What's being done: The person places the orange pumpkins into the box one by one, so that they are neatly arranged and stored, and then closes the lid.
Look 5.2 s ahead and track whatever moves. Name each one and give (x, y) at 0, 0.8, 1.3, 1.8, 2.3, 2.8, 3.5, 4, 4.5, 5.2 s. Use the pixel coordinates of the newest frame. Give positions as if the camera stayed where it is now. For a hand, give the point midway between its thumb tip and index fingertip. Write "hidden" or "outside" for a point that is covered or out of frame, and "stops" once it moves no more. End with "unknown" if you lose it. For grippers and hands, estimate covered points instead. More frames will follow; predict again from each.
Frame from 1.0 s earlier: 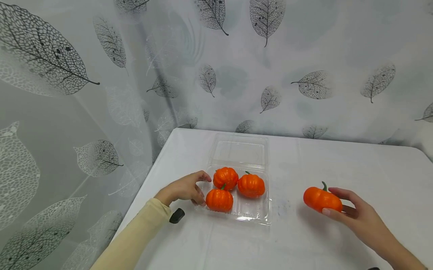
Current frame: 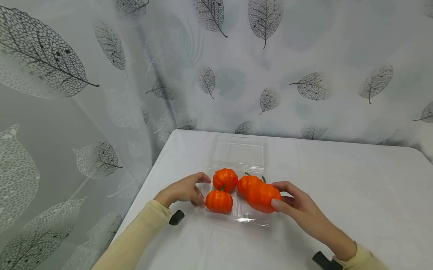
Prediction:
small orange pumpkin: (264, 197) (252, 205) stops
left hand: (209, 195) (209, 195) (209, 195) (210, 195) (209, 195) (206, 192) (204, 149) (195, 108) (186, 110) (191, 137)
right hand: (271, 194) (256, 204) (252, 207) (252, 207) (253, 207) (255, 206) (262, 173) (277, 132) (289, 120) (284, 145)

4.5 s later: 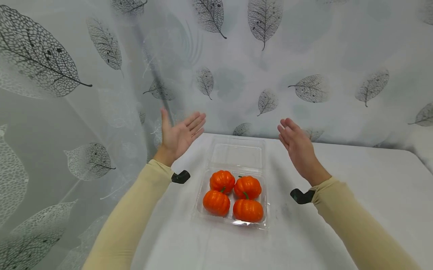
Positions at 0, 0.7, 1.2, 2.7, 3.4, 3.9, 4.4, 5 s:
clear plastic box's hinged lid: (237, 155) (237, 155) (237, 155) (234, 160) (232, 188) (234, 192) stops
left hand: (184, 111) (189, 139) (193, 142) (196, 160) (194, 181) (197, 197) (198, 208) (197, 214)
right hand: (288, 123) (282, 147) (282, 151) (278, 161) (275, 191) (274, 203) (273, 212) (271, 216)

